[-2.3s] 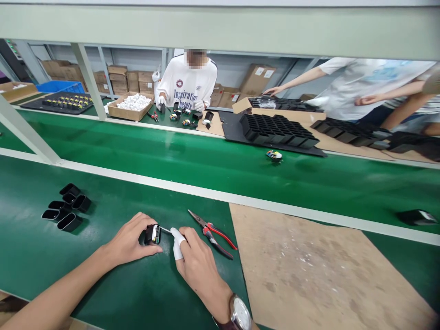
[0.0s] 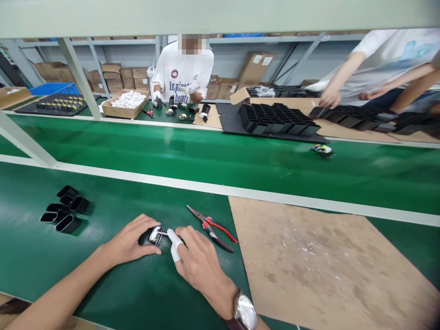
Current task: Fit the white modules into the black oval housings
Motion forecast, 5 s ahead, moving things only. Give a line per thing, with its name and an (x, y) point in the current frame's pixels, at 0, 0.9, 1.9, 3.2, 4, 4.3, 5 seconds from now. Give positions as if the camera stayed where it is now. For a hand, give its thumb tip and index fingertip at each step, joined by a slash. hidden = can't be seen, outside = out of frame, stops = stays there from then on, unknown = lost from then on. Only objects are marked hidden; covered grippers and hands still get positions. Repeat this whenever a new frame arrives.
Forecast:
black oval housing with fitted white module: (155, 237) (141, 238) (140, 238) (157, 235) (175, 238) (166, 187) (203, 176)
metal tweezers: (166, 235) (187, 238) (187, 238) (173, 228) (189, 222) stops
left hand: (160, 252)/(162, 226) (154, 243)/(160, 232) (155, 243)/(158, 229) (153, 238)/(158, 236) (142, 210)/(144, 207) (145, 178)/(144, 177) (126, 168)/(124, 160)
right hand: (182, 245)/(178, 254) (167, 244)/(157, 231) (165, 244)/(154, 231) (185, 235)/(177, 232) (171, 244)/(167, 240) (165, 253)/(162, 248) (169, 255)/(162, 247)

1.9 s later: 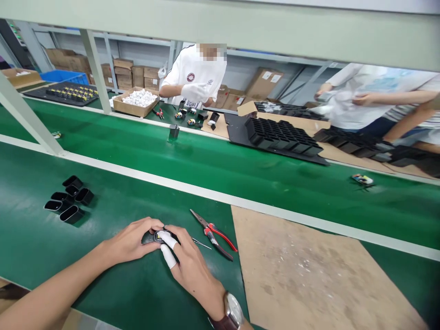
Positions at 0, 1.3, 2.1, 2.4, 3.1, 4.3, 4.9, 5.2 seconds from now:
black oval housing with fitted white module: (155, 237) (178, 236) (224, 242) (198, 190) (234, 184) stops
metal tweezers: (194, 240) (178, 229) (192, 224) stops
white module with circuit board: (56, 135) (56, 135) (56, 135) (56, 135) (56, 135) (179, 244) (176, 248) (173, 253)
black oval housing: (84, 196) (84, 196) (84, 196) (84, 196) (84, 196) (84, 196) (83, 191) (131, 212)
left hand: (158, 243)/(163, 229) (158, 238)/(164, 236) (149, 208)/(151, 206) (153, 176)/(152, 176) (133, 165)/(131, 156) (163, 232)/(168, 223) (91, 195)/(84, 201) (136, 212)/(132, 219)
right hand: (169, 245)/(160, 230) (187, 238)/(180, 234) (173, 246)/(169, 241) (167, 253)/(164, 248) (169, 255)/(163, 247) (192, 231)/(183, 226) (170, 240)/(166, 229) (165, 245)/(166, 231)

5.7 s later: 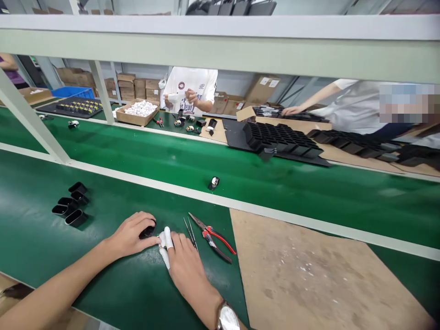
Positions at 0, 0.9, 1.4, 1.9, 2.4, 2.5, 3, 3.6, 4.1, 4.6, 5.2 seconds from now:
metal tweezers: (191, 233) (191, 233) (191, 233) (191, 233) (191, 233) (191, 233) (191, 233) (191, 233) (191, 233) (191, 233) (182, 232)
white module with circuit board: (163, 239) (150, 224) (159, 222) (168, 227) (174, 228) (174, 228) (169, 227) (145, 227) (140, 226) (147, 224) (162, 226)
black oval housing: (146, 231) (147, 223) (153, 231) (155, 232) (156, 231) (156, 231) (157, 234) (150, 237) (149, 242) (151, 242) (159, 234)
left hand: (159, 239)/(156, 229) (149, 236)/(152, 208) (154, 238)/(161, 215) (155, 239)/(162, 216) (157, 238)/(164, 216) (157, 239)/(164, 217) (158, 242)/(165, 221) (157, 246)/(163, 219) (153, 249)/(165, 217) (153, 249)/(166, 217) (154, 243)/(161, 214)
right hand: (168, 248)/(165, 240) (172, 244)/(165, 225) (173, 243)/(170, 224) (173, 244)/(169, 224) (173, 244)/(170, 224) (173, 244)/(170, 224) (171, 245)/(167, 231) (166, 248)/(160, 233) (167, 248)/(156, 233) (169, 248)/(158, 236) (186, 233)/(185, 220)

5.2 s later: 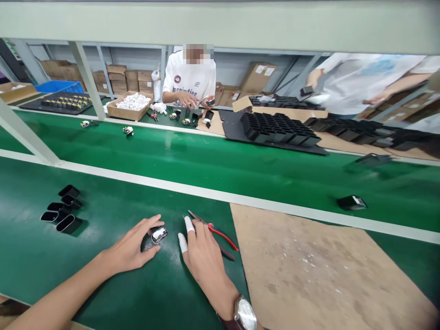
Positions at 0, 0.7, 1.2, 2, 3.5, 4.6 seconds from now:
metal tweezers: (180, 229) (169, 232) (169, 234) (170, 241) (169, 241) (183, 226)
white module with circuit board: (159, 235) (160, 238) (161, 239) (162, 240) (162, 241) (168, 240)
left hand: (154, 245)/(160, 214) (160, 250)/(162, 220) (162, 252)/(163, 222) (163, 253)/(166, 223) (161, 254)/(165, 223) (163, 248)/(170, 242)
right hand: (186, 232)/(185, 219) (186, 246)/(171, 238) (187, 249)/(178, 255) (182, 250)/(177, 261) (184, 251)/(178, 262) (186, 235)/(184, 234)

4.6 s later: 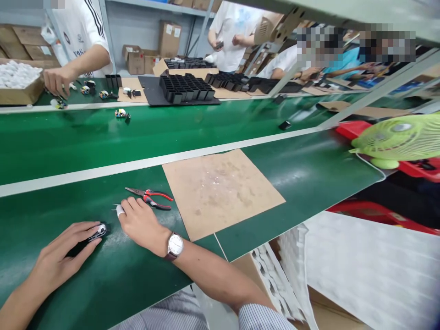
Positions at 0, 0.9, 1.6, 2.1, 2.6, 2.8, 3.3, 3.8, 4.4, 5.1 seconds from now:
metal tweezers: (116, 208) (124, 211) (124, 211) (124, 211) (116, 209) (116, 209) (116, 210) (114, 210) (95, 229) (97, 231)
white module with circuit board: (100, 230) (39, 249) (49, 245) (45, 244) hidden hidden hidden hidden outside (5, 247)
black oval housing: (96, 234) (34, 255) (42, 252) (44, 248) outside hidden hidden outside outside (6, 253)
left hand: (97, 241)/(101, 231) (92, 243)/(91, 227) (92, 244)/(93, 233) (89, 243)/(94, 234) (59, 218)/(66, 219) (59, 217)/(65, 219) (58, 217)/(62, 217) (64, 220)/(66, 219) (83, 232)/(86, 223) (82, 237)/(86, 233)
right hand: (123, 215)/(123, 214) (104, 239)/(83, 235) (103, 238)/(90, 234) (104, 232)/(95, 223) (125, 212)/(119, 203) (132, 213)/(119, 203) (134, 212)/(122, 210) (131, 212)/(120, 211) (115, 227)/(105, 232) (115, 228)/(100, 229)

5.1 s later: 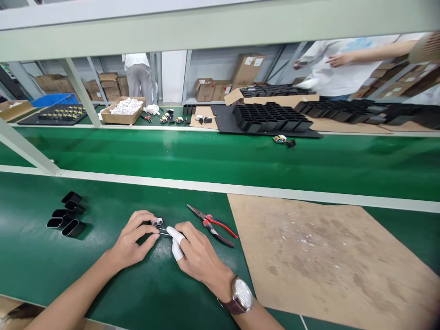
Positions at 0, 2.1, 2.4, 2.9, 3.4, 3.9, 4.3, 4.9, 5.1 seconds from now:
metal tweezers: (165, 233) (198, 227) stops
white module with circuit board: (158, 223) hidden (148, 164) (145, 169) stops
black oval housing: (156, 226) hidden (146, 168) (145, 172) stops
black oval housing: (71, 198) (71, 198) (71, 198) (71, 198) (68, 200) (105, 197) (149, 223) (149, 223) hidden
white module with circuit board: (15, 159) (15, 159) (15, 159) (15, 159) (15, 159) (15, 159) (15, 159) (148, 172) (182, 217)
right hand: (181, 238)/(169, 233) (170, 246)/(174, 243) (172, 247)/(171, 241) (179, 246)/(168, 242) (181, 244)/(164, 239) (180, 246)/(166, 242) (183, 249)/(168, 242) (176, 248)/(165, 233) (171, 255)/(158, 241)

